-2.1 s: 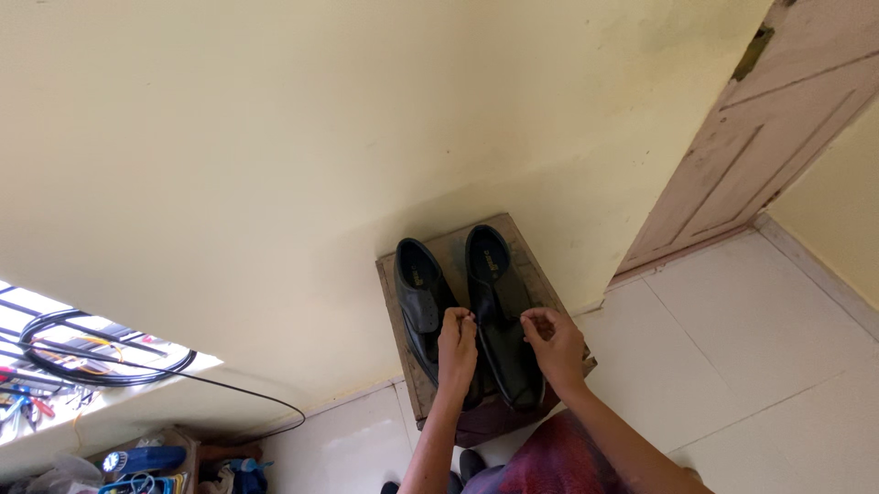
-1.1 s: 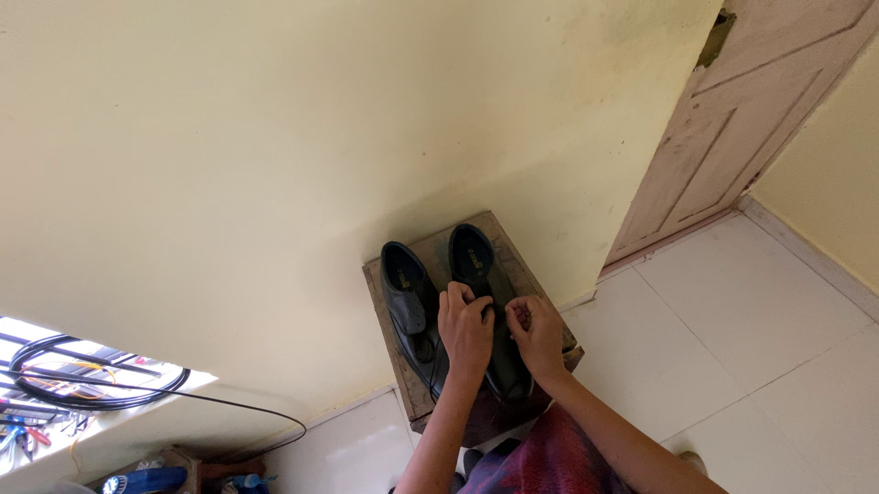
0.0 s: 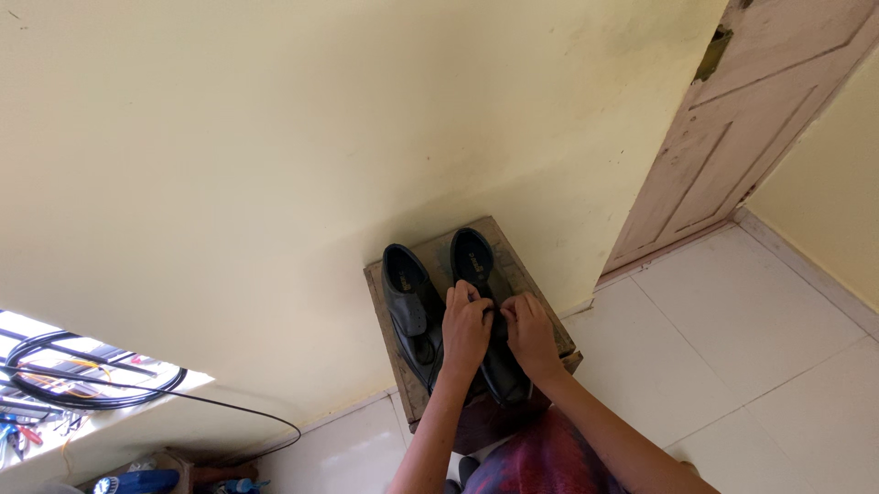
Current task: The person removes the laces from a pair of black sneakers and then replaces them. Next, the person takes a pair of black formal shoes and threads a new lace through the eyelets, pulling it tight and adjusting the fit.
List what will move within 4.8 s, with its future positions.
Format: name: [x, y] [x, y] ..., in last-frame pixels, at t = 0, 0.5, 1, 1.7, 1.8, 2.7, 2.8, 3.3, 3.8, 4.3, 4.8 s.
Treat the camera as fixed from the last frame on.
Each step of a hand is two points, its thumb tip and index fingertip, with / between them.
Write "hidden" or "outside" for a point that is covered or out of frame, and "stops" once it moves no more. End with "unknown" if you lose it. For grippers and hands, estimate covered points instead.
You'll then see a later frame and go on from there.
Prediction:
black shoelace: [497, 313] [494, 316] [484, 298] [476, 302] [477, 305] [477, 278] [485, 292] [505, 315] [493, 307] [482, 311] [479, 317]
left hand: [490, 313]/[488, 303] [489, 309]/[484, 310] [471, 283]/[467, 278] [438, 247]/[435, 247] [443, 249]/[438, 246] [460, 196]/[455, 197] [481, 229]/[469, 220] [498, 312]/[490, 305] [460, 295]/[469, 264] [476, 312]/[479, 297] [480, 314]/[479, 297]
right hand: [507, 310]/[507, 307] [496, 321]/[513, 298] [498, 322]/[511, 304] [486, 366]/[484, 370] [492, 364]/[484, 374] [510, 356]/[514, 344] [522, 334]/[528, 320] [513, 324]/[507, 314] [508, 302]/[504, 300] [483, 321]/[493, 305] [479, 316]/[508, 307]

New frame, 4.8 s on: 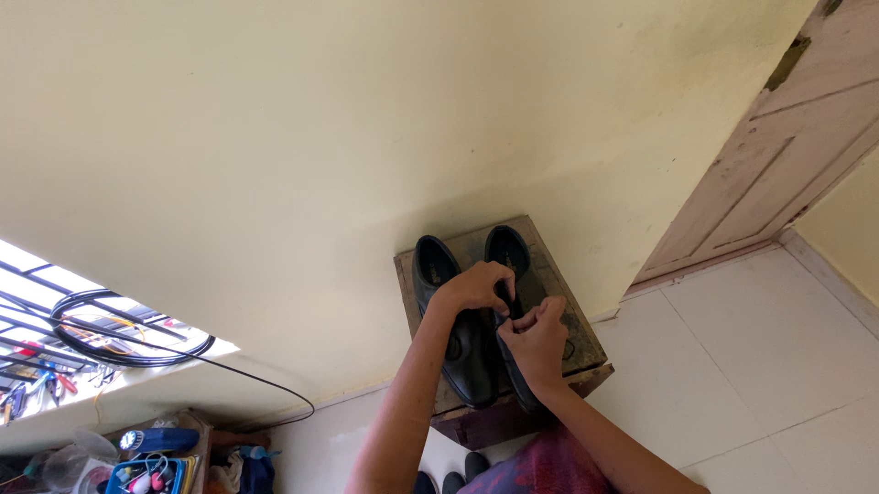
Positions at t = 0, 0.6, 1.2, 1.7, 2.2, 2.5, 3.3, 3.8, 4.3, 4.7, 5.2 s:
black shoelace: [504, 318] [505, 310] [501, 306] [515, 264] [483, 259] [482, 254] [502, 226] [496, 218] [506, 216] [510, 212] [529, 229]
left hand: [504, 315]/[505, 298] [501, 320]/[508, 300] [494, 317]/[495, 301] [489, 305]/[496, 295] [469, 206]/[474, 220] [470, 207]/[478, 228] [476, 168]/[488, 184] [453, 122]/[467, 146] [491, 133]/[502, 139] [482, 162]/[488, 166] [527, 338]/[507, 288]
right hand: [505, 317]/[535, 312] [507, 315]/[516, 302] [508, 317]/[512, 308] [533, 213]/[517, 214] [498, 266]/[517, 258] [504, 270]/[508, 266] [510, 178]/[506, 177] [502, 174]/[500, 176] [508, 158]/[507, 159] [511, 169]/[509, 174] [548, 165]/[547, 171]

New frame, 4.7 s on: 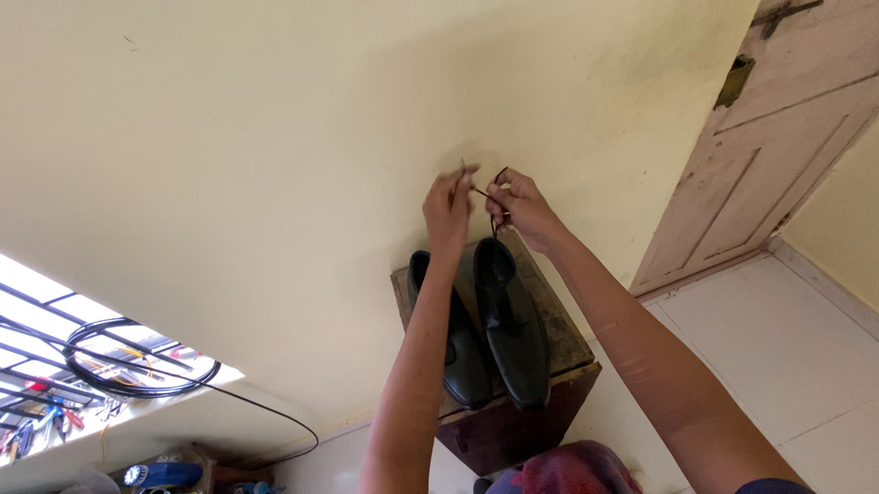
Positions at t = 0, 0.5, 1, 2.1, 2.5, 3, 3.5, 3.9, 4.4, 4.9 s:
black shoelace: [494, 226] [515, 242] [472, 246] [520, 233] [490, 224] [491, 235] [496, 232] [500, 227] [491, 257] [506, 286]
left hand: [465, 183]/[471, 186] [521, 347]/[499, 300] [517, 315]/[494, 296] [510, 312]/[498, 292] [494, 239]/[486, 234] [484, 173]/[485, 175] [486, 176]/[495, 172] [515, 238]/[503, 232] [507, 286]/[495, 300] [495, 288]/[497, 295]
right hand: [492, 187]/[491, 191] [526, 182]/[526, 187] [469, 201]/[469, 207] [552, 162]/[544, 163] [485, 173]/[480, 173] [483, 173]/[494, 174] [490, 174]/[497, 176] [500, 162]/[501, 174] [480, 204]/[482, 214] [518, 274]/[513, 280]

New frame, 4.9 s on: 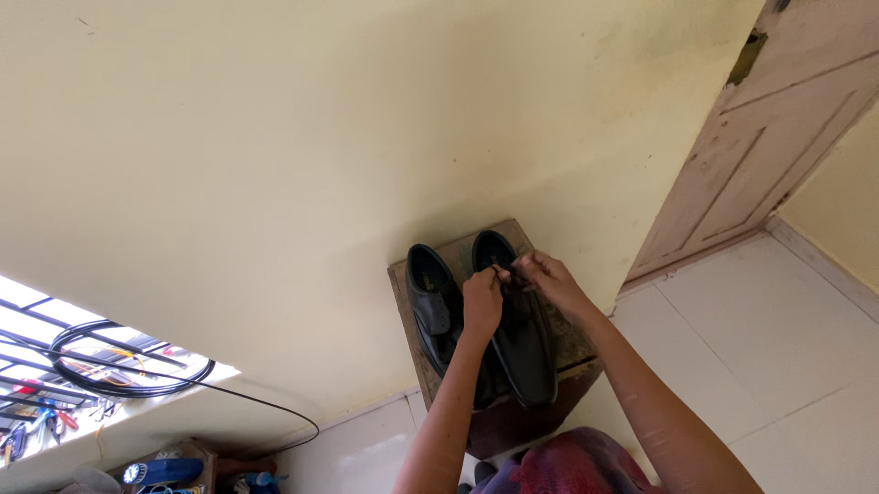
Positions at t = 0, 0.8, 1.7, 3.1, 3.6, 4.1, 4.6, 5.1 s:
left hand: [496, 276]/[498, 283] [503, 270]/[501, 275] [514, 257]/[504, 278] [497, 242]/[500, 268] [511, 253]/[502, 273] [513, 247]/[508, 266] [507, 277]/[495, 266] [446, 249]/[441, 248]
right hand: [520, 262]/[514, 268] [498, 259]/[504, 254] [498, 312]/[521, 317] [503, 310]/[515, 319] [512, 267]/[505, 261] [505, 272]/[500, 271] [508, 272]/[512, 277] [571, 232]/[566, 245]

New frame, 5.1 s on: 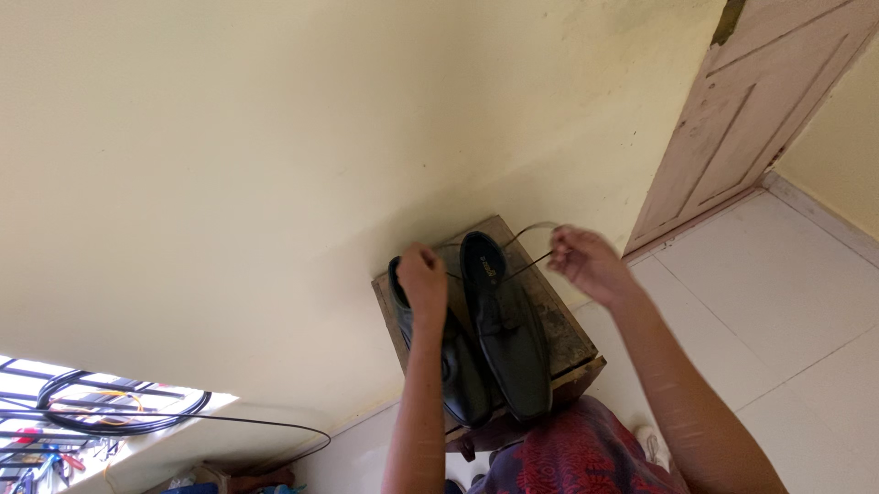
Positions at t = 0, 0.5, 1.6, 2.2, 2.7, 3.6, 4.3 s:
black shoelace: [508, 274] [519, 258] [504, 301] [509, 322] stops
left hand: [434, 258]/[429, 258] [497, 225]/[496, 214] [492, 281]/[496, 274] [482, 285]/[486, 274] [496, 300]/[498, 261] [503, 302]/[499, 262] [500, 310]/[499, 263]
right hand: [562, 230]/[558, 244] [580, 201]/[566, 209] [517, 319]/[527, 303] [509, 331]/[523, 318] [507, 330]/[523, 314] [509, 328]/[523, 312] [513, 322]/[524, 312]

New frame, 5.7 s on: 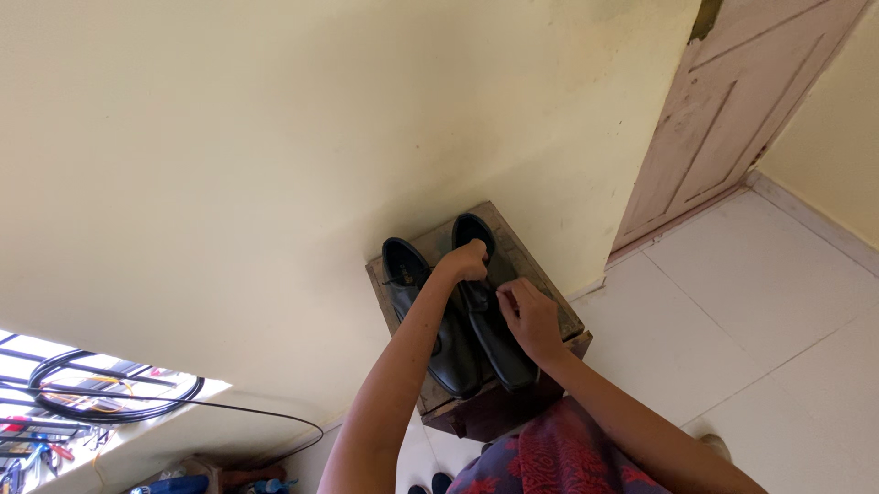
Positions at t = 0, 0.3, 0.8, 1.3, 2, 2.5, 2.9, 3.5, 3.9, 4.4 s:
black shoelace: [494, 291] [506, 291] [546, 261] [495, 284] [500, 289] [496, 275] [455, 258] [513, 252] [499, 263] [515, 253]
left hand: [475, 272]/[483, 254] [477, 275]/[461, 264] [503, 302]/[476, 312] [498, 298]/[477, 310] [497, 295]/[481, 310] [497, 293]/[483, 307] [490, 290]/[481, 292] [490, 291]/[479, 304] [460, 288]/[464, 274] [473, 292]/[476, 268]
right hand: [499, 295]/[502, 291] [531, 276]/[529, 280] [694, 194]/[671, 200] [505, 291]/[503, 287] [513, 286]/[516, 295] [525, 254]/[523, 264] [446, 261]/[448, 255] [528, 148]/[529, 152] [511, 273]/[515, 260] [549, 249]/[546, 251]

